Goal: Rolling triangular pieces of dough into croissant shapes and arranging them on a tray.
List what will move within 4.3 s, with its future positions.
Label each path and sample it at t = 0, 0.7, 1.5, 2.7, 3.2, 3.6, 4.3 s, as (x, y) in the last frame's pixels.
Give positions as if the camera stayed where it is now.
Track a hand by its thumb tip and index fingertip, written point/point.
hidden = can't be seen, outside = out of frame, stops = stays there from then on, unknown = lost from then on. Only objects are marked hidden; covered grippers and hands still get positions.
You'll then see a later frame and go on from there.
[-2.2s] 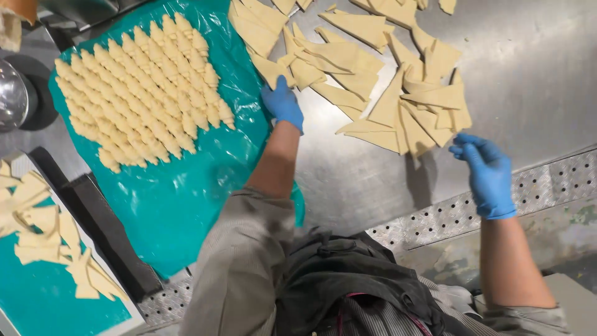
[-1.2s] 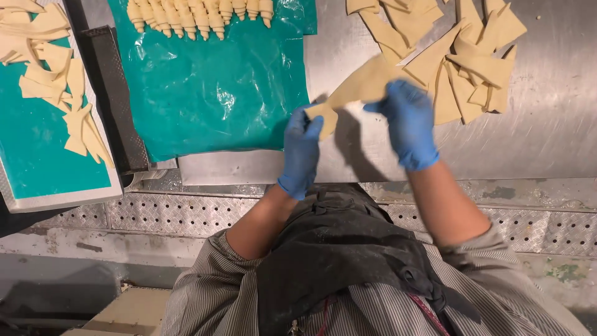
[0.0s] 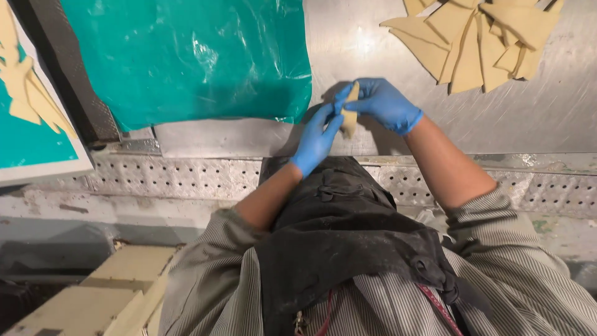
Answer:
dough triangle for first croissant: (351, 107) (349, 98) (343, 94) (343, 86) (343, 83) (345, 123) (358, 153)
left hand: (339, 120)/(336, 108) (349, 137)/(343, 107) (336, 138)/(337, 122) (336, 136)/(339, 108) (322, 146)/(321, 122) (327, 131)/(326, 110) (318, 164)/(324, 151)
right hand: (346, 106)/(341, 99) (345, 89)/(339, 83) (348, 130)/(346, 115) (342, 138)/(346, 108) (340, 104)/(336, 85) (353, 125)/(339, 109) (368, 168)/(350, 143)

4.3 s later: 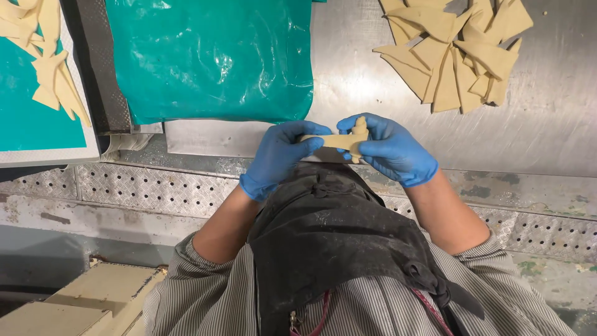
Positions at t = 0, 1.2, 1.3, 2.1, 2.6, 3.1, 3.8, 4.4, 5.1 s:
dough triangle for first croissant: (353, 140) (306, 109) (295, 97) outside outside outside stops
dough triangle for second croissant: hidden hidden hidden hidden hidden outside (379, 19) (391, 82) (355, 84)
long flat dough triangle: hidden hidden hidden hidden hidden outside (390, 2) (409, 70) (429, 76)
left hand: (317, 142)/(323, 133) (269, 96)/(275, 90) (261, 85)/(271, 82) outside outside outside (369, 29)/outside (406, 97)/(392, 46) (340, 82)/(348, 83)
right hand: (361, 146)/(346, 128) (301, 106)/(295, 84) (292, 97)/(287, 77) outside outside outside (396, 9)/outside (399, 91)/(397, 86) (452, 73)/(443, 79)

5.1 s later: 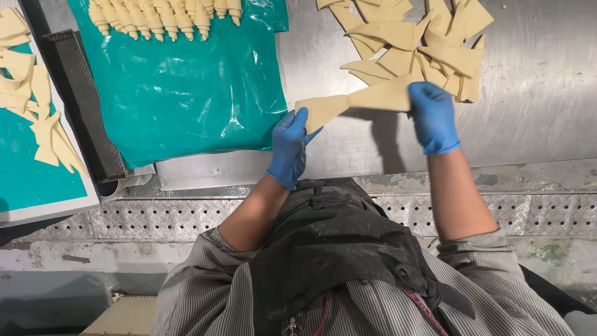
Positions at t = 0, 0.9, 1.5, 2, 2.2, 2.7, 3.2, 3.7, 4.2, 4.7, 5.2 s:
dough triangle for second croissant: (320, 111) (326, 129) (318, 107) (318, 112) (319, 110) (317, 107) (315, 100) (311, 93) (323, 143) (347, 160) (350, 162)
long flat dough triangle: (388, 95) (406, 81) stops
left hand: (305, 112)/(314, 110) (325, 157)/(316, 134) (338, 176)/(339, 143) (325, 162)/(324, 141) (318, 150)/(316, 142) (318, 159)/(318, 135) (316, 143)/(314, 121) (307, 152)/(299, 127) (300, 149)/(308, 142) (302, 172)/(308, 159) (305, 168)/(315, 157)
right hand: (413, 86)/(406, 92) (323, 120)/(315, 124) (305, 67)/(303, 68) (324, 123)/(322, 113) (326, 151)/(324, 138) (321, 163)/(320, 138) (320, 148)/(318, 124) (314, 116)/(306, 101) (335, 140)/(320, 124) (360, 166)/(340, 142) (357, 169)/(338, 146)

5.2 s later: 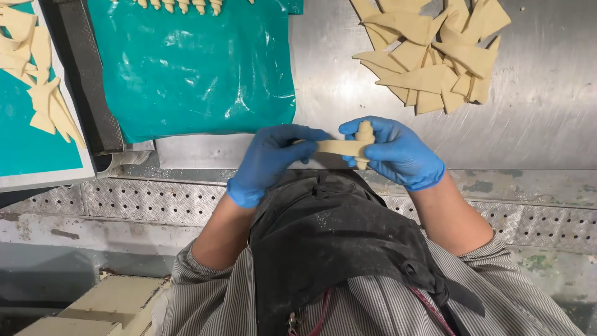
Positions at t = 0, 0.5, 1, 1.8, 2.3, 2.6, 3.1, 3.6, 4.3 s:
dough triangle for second croissant: (359, 146) (367, 143) (352, 137) (243, 90) outside outside hidden hidden hidden
dough triangle for third croissant: hidden hidden hidden hidden hidden hidden hidden (366, 10) (398, 112)
wide flat dough triangle: hidden hidden hidden hidden hidden hidden hidden (367, 15) (394, 126)
left hand: (313, 148)/(323, 138) (321, 148)/(330, 135) (320, 138)/(321, 127) (240, 88)/(248, 76) (220, 14)/outside (222, 16)/outside (301, 43)/(307, 13) (376, 26)/(370, 3) (392, 109)/(396, 97)
right hand: (366, 154)/(347, 129) (371, 153)/(354, 126) (359, 144)/(343, 122) (254, 95)/(251, 79) (238, 2)/outside (225, 0)/outside (339, 99)/(343, 93) (399, 163)/(399, 159) (398, 128)/(413, 111)

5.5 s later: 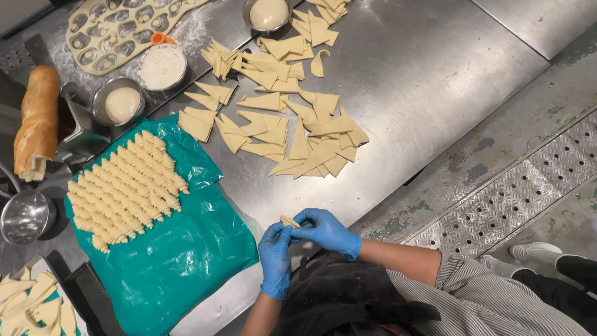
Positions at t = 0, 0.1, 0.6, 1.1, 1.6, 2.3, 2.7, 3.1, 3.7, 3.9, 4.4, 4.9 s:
dough triangle for third croissant: (289, 222) (289, 224) (224, 216) (256, 214) (254, 216) (245, 200) (257, 207) (257, 209) (253, 206) (246, 206) (236, 208) (227, 234)
wide flat dough triangle: (292, 223) (296, 228) (320, 146) stops
left hand: (287, 228)/(288, 224) (287, 227)/(289, 224) (253, 215)/(251, 214) (284, 238)/(285, 232) (294, 245)/(292, 236) (303, 243)/(292, 218) (291, 240)/(280, 226) (291, 238)/(285, 231) (286, 242)/(278, 223) (276, 228)/(260, 214) (261, 238)/(245, 226) (245, 246)/(248, 234)
right hand: (296, 230)/(293, 225) (298, 223)/(296, 223) (310, 160)/(311, 163) (267, 209)/(265, 212) (266, 213)/(263, 215) (246, 184)/(246, 186) (268, 207)/(263, 200) (289, 231)/(281, 224) (290, 240)/(279, 220) (281, 231)/(269, 212) (261, 214)/(255, 206) (268, 220)/(259, 214)

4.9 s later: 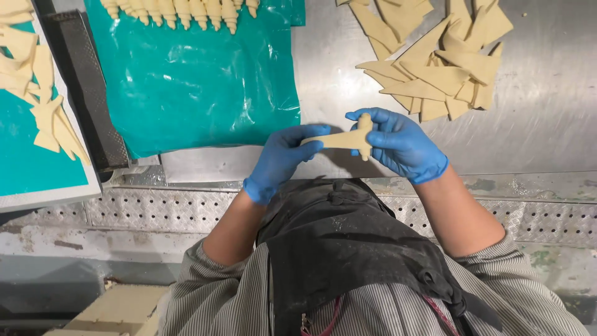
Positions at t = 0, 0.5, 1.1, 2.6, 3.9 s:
dough triangle for third croissant: (354, 138) (367, 149) (353, 153) (246, 5) (241, 12)
left hand: (321, 144)/(329, 131) (327, 153)/(333, 136) (319, 155)/(321, 142) (238, 26)/outside (262, 108)/(255, 86)
right hand: (368, 135)/(352, 117) (376, 160)/(359, 133) (359, 162)/(340, 139) (248, 10)/(253, 2) (369, 31)/(383, 23)

